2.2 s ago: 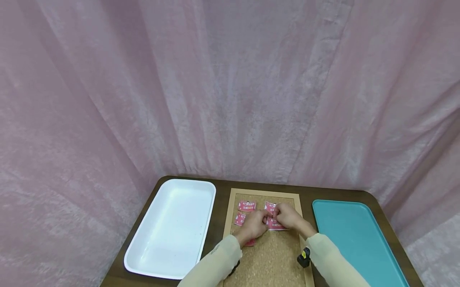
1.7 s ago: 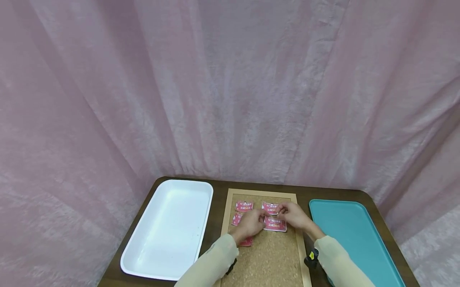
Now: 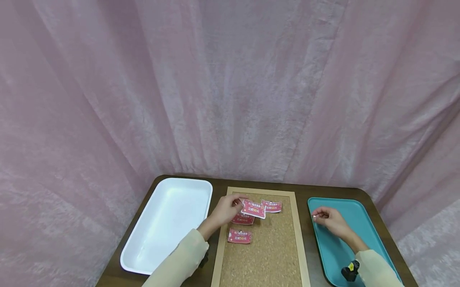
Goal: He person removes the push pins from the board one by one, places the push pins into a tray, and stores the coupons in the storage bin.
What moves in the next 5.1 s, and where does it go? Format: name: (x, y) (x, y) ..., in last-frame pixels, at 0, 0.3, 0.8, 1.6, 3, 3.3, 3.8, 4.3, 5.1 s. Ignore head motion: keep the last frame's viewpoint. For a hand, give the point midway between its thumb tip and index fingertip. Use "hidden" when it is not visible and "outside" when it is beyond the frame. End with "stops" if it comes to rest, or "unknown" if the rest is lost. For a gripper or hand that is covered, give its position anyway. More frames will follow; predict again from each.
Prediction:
pink coupon: (254, 209) (247, 207) (236, 206) (208, 208) (190, 220) (192, 222) stops
small metal push pin: (314, 218) (320, 218) (328, 223) (335, 226) (337, 232) stops
left hand: (244, 201) (236, 199) (226, 198) (196, 203) (180, 217) (179, 222) (178, 214) (186, 201) (215, 187)
right hand: (310, 216) (316, 217) (323, 222) (331, 226) (333, 231) (333, 232) (333, 230) (329, 221) (315, 208)

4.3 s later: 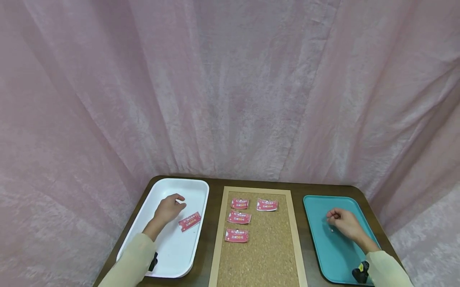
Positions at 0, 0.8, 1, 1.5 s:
left hand: (183, 201) (212, 186) (218, 186) (230, 189)
right hand: (324, 218) (311, 205) (308, 204) (300, 202)

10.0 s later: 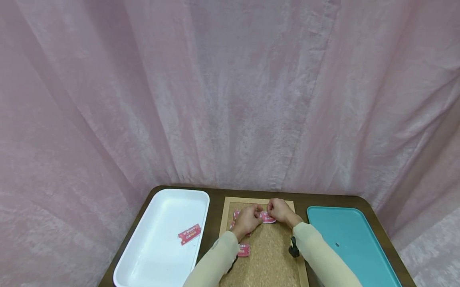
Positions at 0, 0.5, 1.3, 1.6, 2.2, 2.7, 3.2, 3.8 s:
pink coupon: (267, 217) (268, 217) (267, 217) (268, 217) (270, 219) (270, 216) (268, 213) (255, 209)
small metal push pin: (268, 211) (268, 211) (267, 211) (269, 211) (275, 211) (283, 212) (290, 214) (302, 220)
left hand: (259, 214) (259, 214) (259, 214) (259, 214) (260, 213) (258, 208) (258, 205) (245, 204)
right hand: (268, 211) (268, 213) (266, 213) (267, 212) (273, 211) (281, 212) (287, 213) (298, 219)

